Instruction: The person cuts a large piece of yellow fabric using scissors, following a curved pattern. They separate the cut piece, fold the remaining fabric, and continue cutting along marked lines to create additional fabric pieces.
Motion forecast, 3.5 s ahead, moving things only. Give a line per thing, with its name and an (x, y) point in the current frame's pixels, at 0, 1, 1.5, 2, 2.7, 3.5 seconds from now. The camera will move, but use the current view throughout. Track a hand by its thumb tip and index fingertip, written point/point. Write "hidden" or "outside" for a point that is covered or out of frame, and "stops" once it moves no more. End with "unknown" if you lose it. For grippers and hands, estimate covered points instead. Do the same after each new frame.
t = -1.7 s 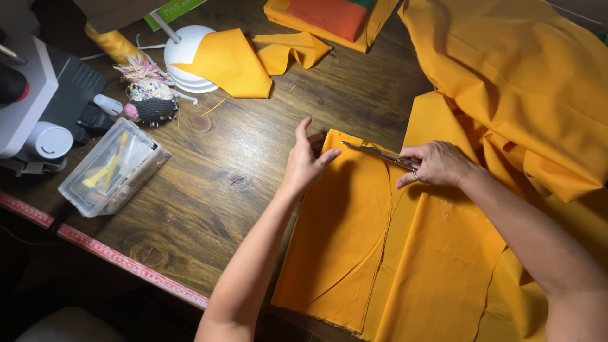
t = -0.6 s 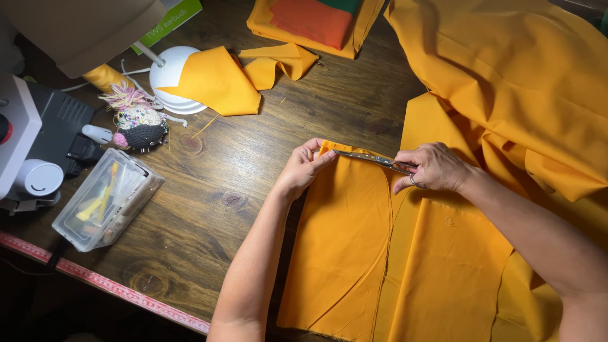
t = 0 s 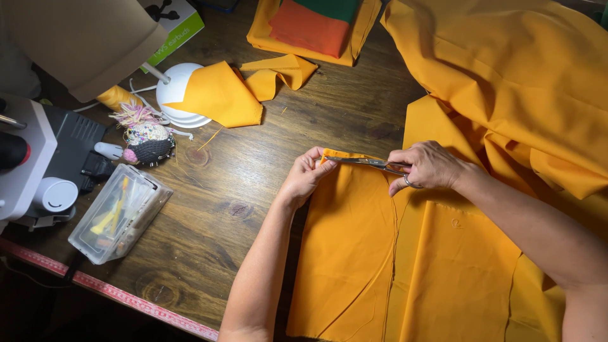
metal scissors: (378, 164) (368, 162) (396, 162) (511, 271) (416, 341) (372, 229)
curved yellow sleeve piece with diagonal creases: (344, 252) (346, 249) (347, 253) (265, 211) (258, 215) (258, 215)
narrow tapered yellow fabric scrap: hidden hidden (368, 161) (368, 161) (381, 174) (320, 150)
left hand: (338, 159)/(336, 153) (338, 158)/(333, 157) (336, 161)/(333, 161) (233, 143)/(209, 120) (355, 160)/(353, 157) (280, 121)/(287, 120)
right hand: (388, 198)/(399, 171) (379, 193)/(392, 168) (380, 182)/(397, 161) (483, 304)/(507, 294) outside (369, 240)/(352, 251)

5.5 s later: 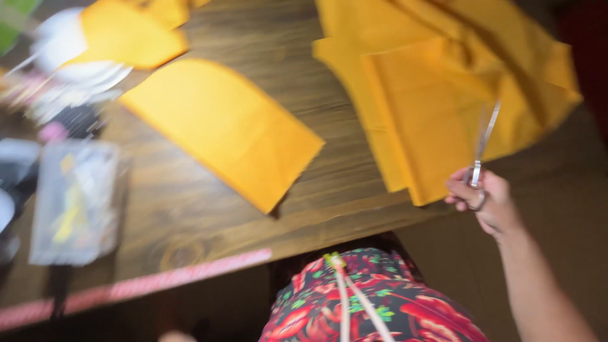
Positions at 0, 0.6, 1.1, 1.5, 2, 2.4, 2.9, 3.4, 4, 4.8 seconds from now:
metal scissors: (480, 157) (594, 132) (565, 80) (580, 79) outside outside outside (483, 5) (520, 18) (515, 3)
large yellow fabric sheet: (447, 43) (447, 43) (432, 32) (431, 56) (406, 44) (396, 42) (407, 20) (399, 35) (401, 44) (401, 44)
folded yellow sleeve template piece: (423, 119) (423, 119) (406, 154) (401, 177) (395, 150) (395, 150) (395, 150) (395, 150) (399, 157) (415, 167)
right hand: (450, 182)/(458, 180) (549, 145)/(566, 145) (531, 111)/(553, 93) (535, 118)/(560, 104) (470, 26)/(491, 8) (426, 7)/outside outside (466, 37)/(478, 7) (496, 46)/(507, 40) (488, 40)/(483, 32)

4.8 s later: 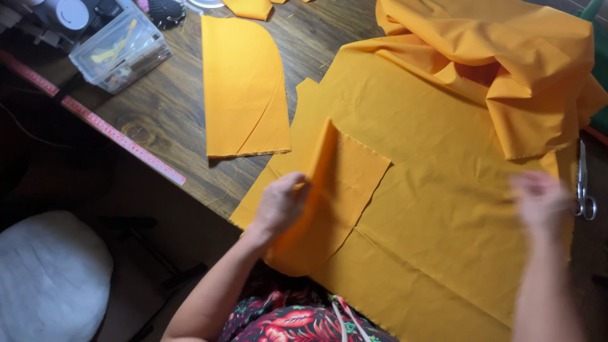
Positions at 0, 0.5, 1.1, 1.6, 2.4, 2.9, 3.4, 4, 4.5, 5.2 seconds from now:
large yellow fabric sheet: (447, 133) (447, 133) (447, 133) (442, 154) (482, 173) (478, 165) (478, 156) (482, 150) (497, 150) (471, 127)
curved yellow sleeve piece with diagonal creases: (244, 90) (238, 74) (206, 66) stops
folded yellow sleeve template piece: (328, 199) (390, 214) (445, 258) (440, 289) (521, 316) (397, 238) (385, 239) (387, 240) (393, 239) (345, 191)
left hand: (311, 186)/(308, 185) (265, 138)/(260, 106) (278, 155)/(264, 121) (312, 154)/(336, 126) (393, 292)/(407, 283) (389, 101)/(417, 83) (413, 84)/(435, 75) (423, 71)/(437, 72) (539, 54)/(561, 51) (395, 127)/(405, 97)
right hand: (516, 183)/(519, 174) (411, 212)/(424, 199) (491, 278)/(509, 266) (484, 302)/(481, 291) (546, 334)/(540, 314) (435, 260)/(444, 254) (441, 262)/(453, 265) (443, 268)/(443, 268) (450, 270)/(448, 270) (387, 233)/(394, 222)

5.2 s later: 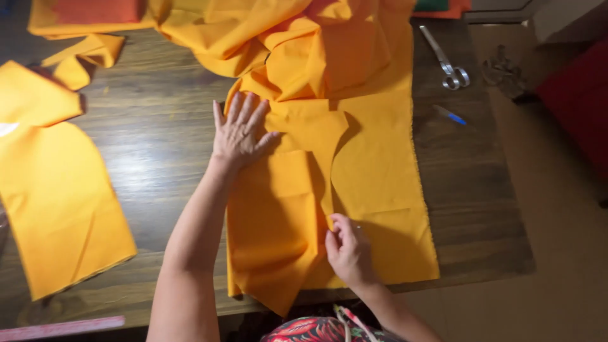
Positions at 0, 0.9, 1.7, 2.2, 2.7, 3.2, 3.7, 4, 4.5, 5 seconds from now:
large yellow fabric sheet: (328, 100) (189, 157) stops
folded yellow sleeve template piece: (274, 223) (176, 225) (184, 214) (189, 208) (192, 206) (215, 248) (164, 221) (171, 241) (196, 230) (193, 202)
left hand: (276, 133)/(266, 100) (167, 282)/(123, 253) (98, 234)/(96, 205) (150, 270)/(121, 240) (150, 271)/(139, 259) (159, 281)/(150, 263) (146, 293)/(122, 258) (147, 295)/(128, 264) (140, 289)/(119, 275) (137, 263)/(125, 248)
right hand: (333, 229)/(332, 217) (220, 236)/(225, 225) unknown

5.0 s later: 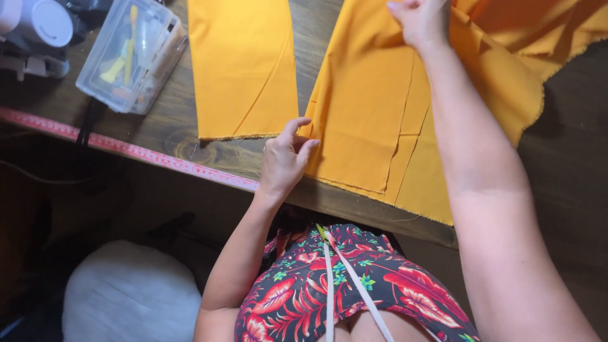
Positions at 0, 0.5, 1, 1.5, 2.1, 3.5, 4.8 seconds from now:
large yellow fabric sheet: (485, 57) (485, 57) (485, 57) (485, 57) (485, 57) outside (486, 17)
folded yellow sleeve template piece: (363, 105) (370, 99) (374, 102) (376, 105) (377, 106) (374, 105) (370, 112)
left hand: (315, 142)/(307, 122) (322, 149)/(317, 125) (323, 145)/(326, 134) (325, 142)/(329, 140) (323, 139)/(325, 134) (294, 159)/(292, 162) (297, 168)/(290, 167)
right hand: (392, 1)/(414, 12) (409, 52)/(424, 33) (416, 74)/(436, 63) (399, 161)/(417, 144) (397, 162)/(409, 154) outside (449, 35)/(453, 38)

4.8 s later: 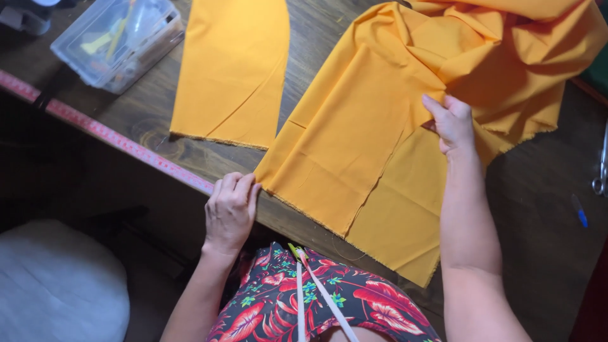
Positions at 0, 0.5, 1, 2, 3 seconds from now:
large yellow fabric sheet: (451, 90) (437, 96) (460, 98) (443, 87) (460, 128)
folded yellow sleeve template piece: (342, 147) (343, 135) (347, 129) (344, 124) (349, 153)
left hand: (260, 184)/(253, 181) (258, 181)/(259, 182) (261, 171)/(261, 176) (269, 168)/(265, 169) (272, 198)/(269, 201)
right hand: (424, 97)/(427, 100) (447, 64)/(421, 53) (470, 69)/(432, 46) (398, 86)/(418, 65) (406, 109)/(424, 92)

